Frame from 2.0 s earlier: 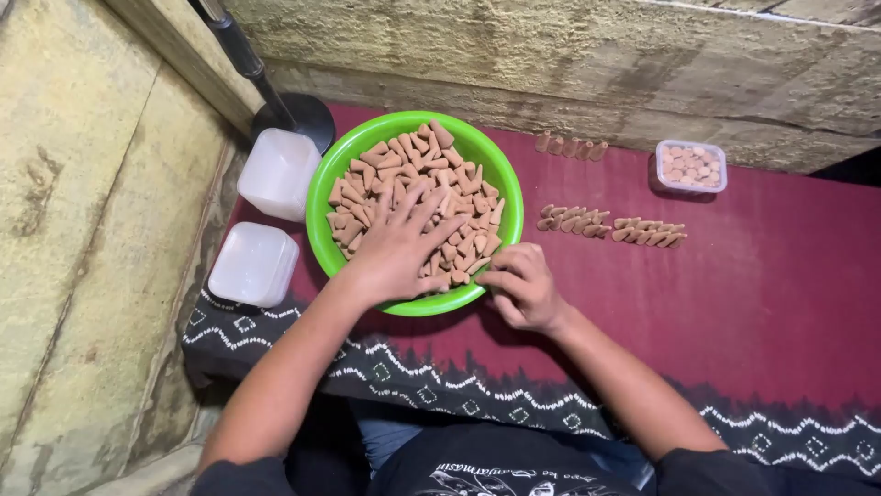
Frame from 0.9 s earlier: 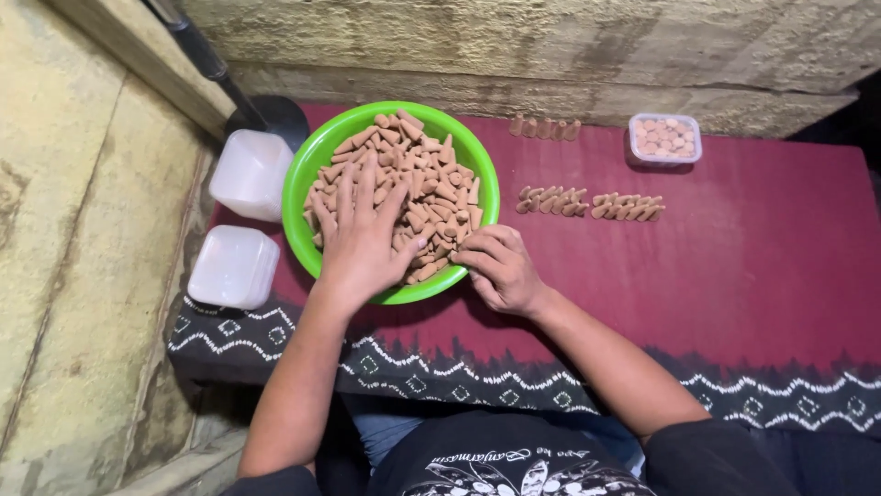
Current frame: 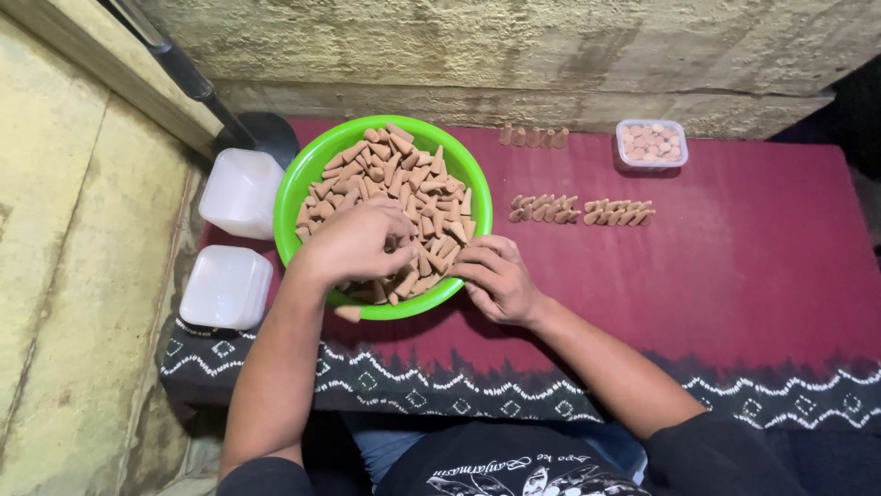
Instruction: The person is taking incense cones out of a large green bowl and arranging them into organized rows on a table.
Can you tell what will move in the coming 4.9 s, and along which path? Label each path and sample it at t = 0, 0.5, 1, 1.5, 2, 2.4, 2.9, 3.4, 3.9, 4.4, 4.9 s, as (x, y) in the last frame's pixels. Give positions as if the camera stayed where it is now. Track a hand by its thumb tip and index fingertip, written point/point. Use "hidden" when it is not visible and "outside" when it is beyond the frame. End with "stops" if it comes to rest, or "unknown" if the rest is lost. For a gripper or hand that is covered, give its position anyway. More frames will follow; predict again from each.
brown incense cone: (348, 314) (348, 314) (348, 314) (348, 314) (310, 365) hidden hidden hidden hidden hidden hidden
left hand: (409, 249)/(396, 257) (344, 198)/(349, 199) (303, 115)/(323, 118) (318, 199)/(327, 196) (284, 195)/(310, 190) (289, 197)/(314, 189) (292, 201)/(318, 180) (325, 182)/(331, 172) (322, 165)/(326, 144) (326, 179)/(324, 165) (323, 179)/(324, 164)
right hand: (466, 283)/(449, 272) (468, 282)/(452, 272) (464, 282)/(452, 273) (363, 346)/(357, 343) (314, 360)/(322, 352) (358, 277)/(363, 267) (359, 225)/(354, 182) (413, 221)/(408, 222) (458, 163)/(452, 156) (394, 167)/(391, 163) (388, 173)/(380, 166)

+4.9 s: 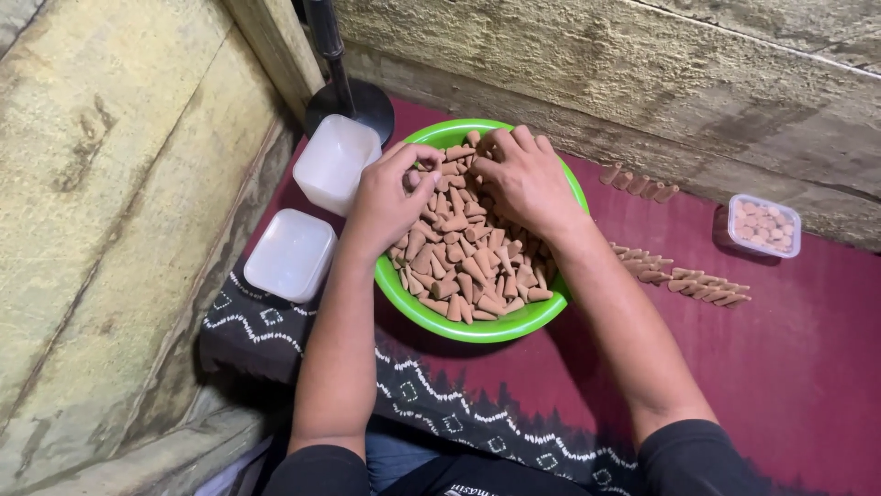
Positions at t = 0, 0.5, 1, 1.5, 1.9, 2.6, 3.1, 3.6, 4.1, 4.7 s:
brown incense cone: hidden (439, 173) (452, 187) (418, 158) (430, 166) (439, 173) (449, 193) (448, 192) (449, 194) (445, 178)
brown incense cone: hidden (485, 166) (465, 186) hidden hidden (472, 172) (468, 189) (463, 191) (462, 194) (497, 187)
left hand: (434, 175)/(441, 160) (434, 176)/(443, 159) (448, 182)/(455, 160) (414, 159)/(414, 136) (429, 168)/(433, 146) (436, 174)/(444, 155) (448, 190)/(460, 170) (450, 188)/(459, 169) (451, 189)/(461, 171) (443, 181)/(445, 166)
right hand: (487, 182)/(484, 173) (498, 159)/(493, 149) (475, 179)/(470, 167) (480, 171)/(476, 164) (458, 202)/(455, 188) (484, 164)/(480, 156) (469, 176)/(463, 137) (465, 184)/(461, 137) (463, 185)/(460, 134) (510, 178)/(501, 156)

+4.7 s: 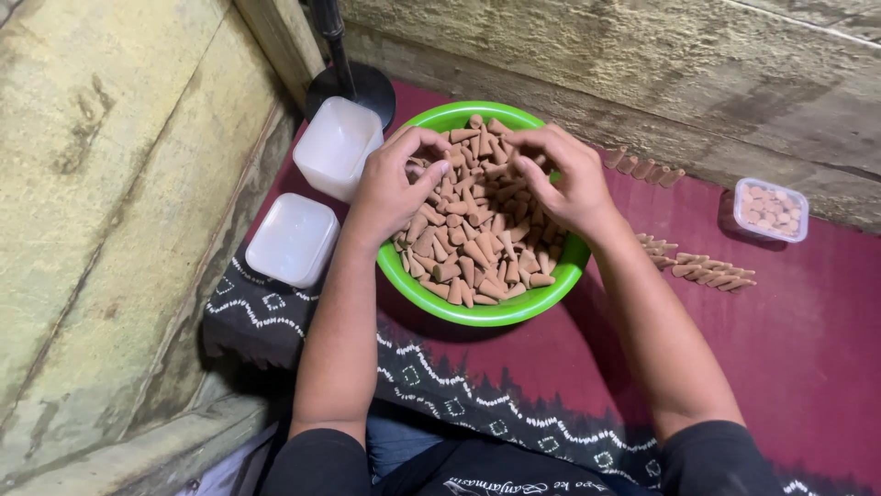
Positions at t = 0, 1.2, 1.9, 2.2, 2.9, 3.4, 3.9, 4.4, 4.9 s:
brown incense cone: (449, 160) (652, 275) (605, 258) (603, 247) stops
brown incense cone: (501, 168) (716, 281) (671, 283) (653, 280) (611, 250) stops
left hand: (446, 163)/(448, 147) (666, 286)/(676, 279) (609, 267)/(618, 264) (609, 257)/(614, 254) (608, 251)/(614, 245) stops
right hand: (514, 160)/(505, 137) (731, 282)/(735, 272) (688, 284)/(686, 274) (671, 280)/(668, 272) (622, 253)/(621, 248) (624, 250)/(621, 242) stops

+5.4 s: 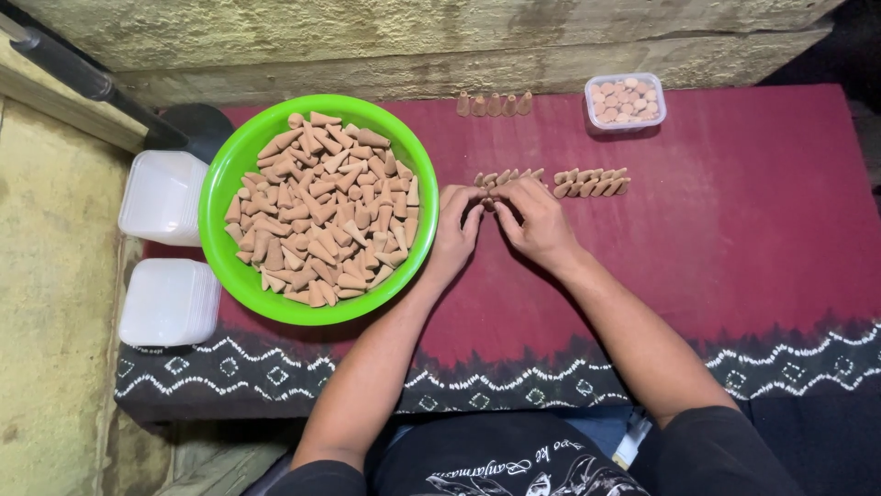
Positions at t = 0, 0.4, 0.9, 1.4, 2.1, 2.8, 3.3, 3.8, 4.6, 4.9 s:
brown incense cone: hidden hidden hidden hidden hidden hidden hidden hidden (345, 178) (356, 164)
left hand: (482, 205)/(487, 195) (482, 207)/(481, 198) (485, 246)/(485, 250) (288, 262)/(300, 250) (272, 265)/(252, 219) (369, 288)/(357, 210) (311, 199)/(313, 156) (339, 221)/(314, 163) (353, 298)/(356, 282) (325, 265)/(324, 231)
right hand: (494, 202)/(489, 194) (498, 201)/(491, 193) (516, 198)/(511, 211) (384, 211)/(367, 188) (286, 283)/(254, 224) (398, 180)/(364, 160) (416, 186)/(365, 152) (412, 187)/(371, 161) (376, 200)/(346, 182) (363, 160)/(346, 147)

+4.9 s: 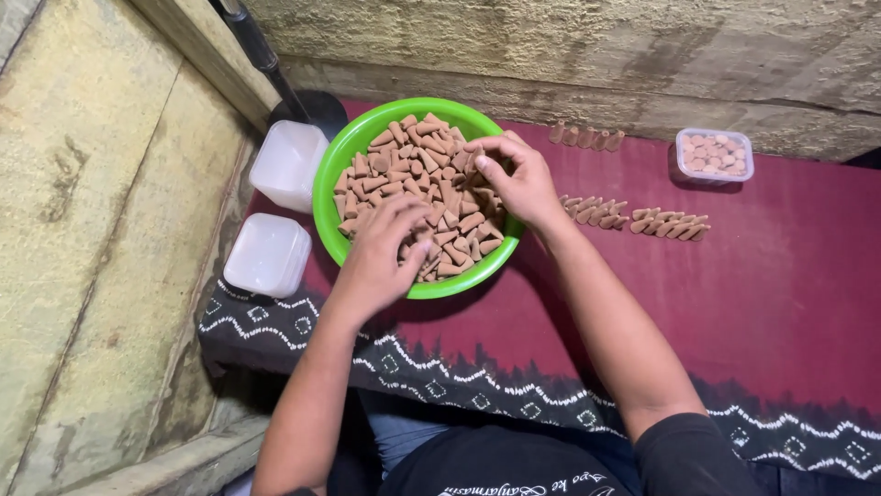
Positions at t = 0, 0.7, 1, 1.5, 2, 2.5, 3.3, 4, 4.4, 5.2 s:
brown incense cone: (471, 161) (490, 150) (487, 152) (493, 149) (508, 140) (502, 144) (495, 150) stops
left hand: (427, 244)/(434, 213) (433, 147)/(429, 150) (470, 177)/(456, 143) (446, 203)/(437, 205) (483, 163)/(475, 158) (474, 170)/(470, 163) (478, 149)/(483, 140) (478, 150)/(490, 128) (481, 150)/(491, 133) (480, 155)/(483, 141)
right hand: (477, 159)/(467, 145) (497, 151)/(486, 139) (496, 151)/(485, 141) (503, 148)/(492, 138) (518, 140)/(507, 128) (511, 143)/(499, 131) (503, 148)/(491, 133) (502, 148)/(506, 137) (500, 149)/(505, 138) (493, 155)/(495, 131)

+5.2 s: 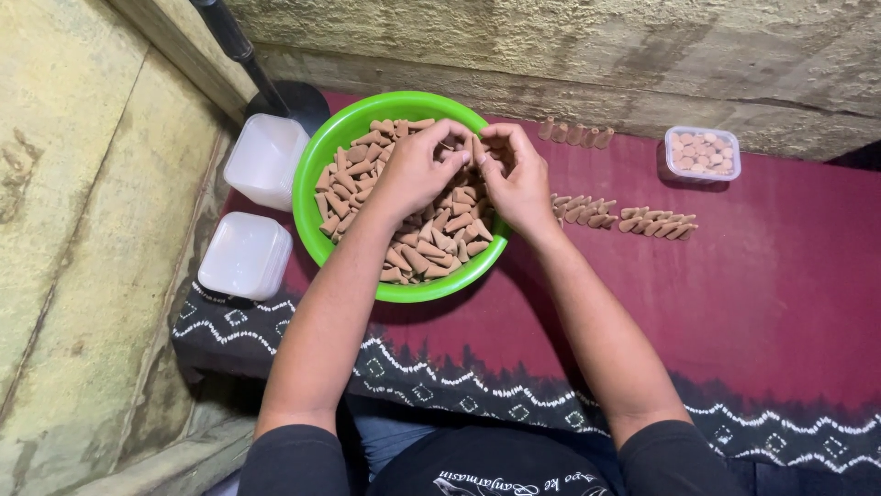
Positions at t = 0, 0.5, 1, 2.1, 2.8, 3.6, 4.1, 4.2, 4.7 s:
brown incense cone: (479, 152) (486, 195) (590, 242) (587, 221) stops
brown incense cone: (464, 152) (492, 206) (522, 266) hidden hidden (580, 222) (569, 224) stops
left hand: (467, 155)/(470, 140) (461, 190)/(460, 178) (536, 277)/(538, 261) (580, 208)/(583, 212) (576, 207)/(580, 208) (579, 223)/(584, 211) (572, 178)/(566, 179) (522, 180)/(553, 160) (363, 191)/(361, 173)
right hand: (481, 154)/(483, 130) (489, 204)/(486, 193) (605, 242)/(602, 229) (597, 223)/(597, 217) (594, 223)/(596, 217) (602, 223)/(602, 211) (638, 216)/(620, 226) (625, 212)/(601, 210) (427, 226)/(442, 170)

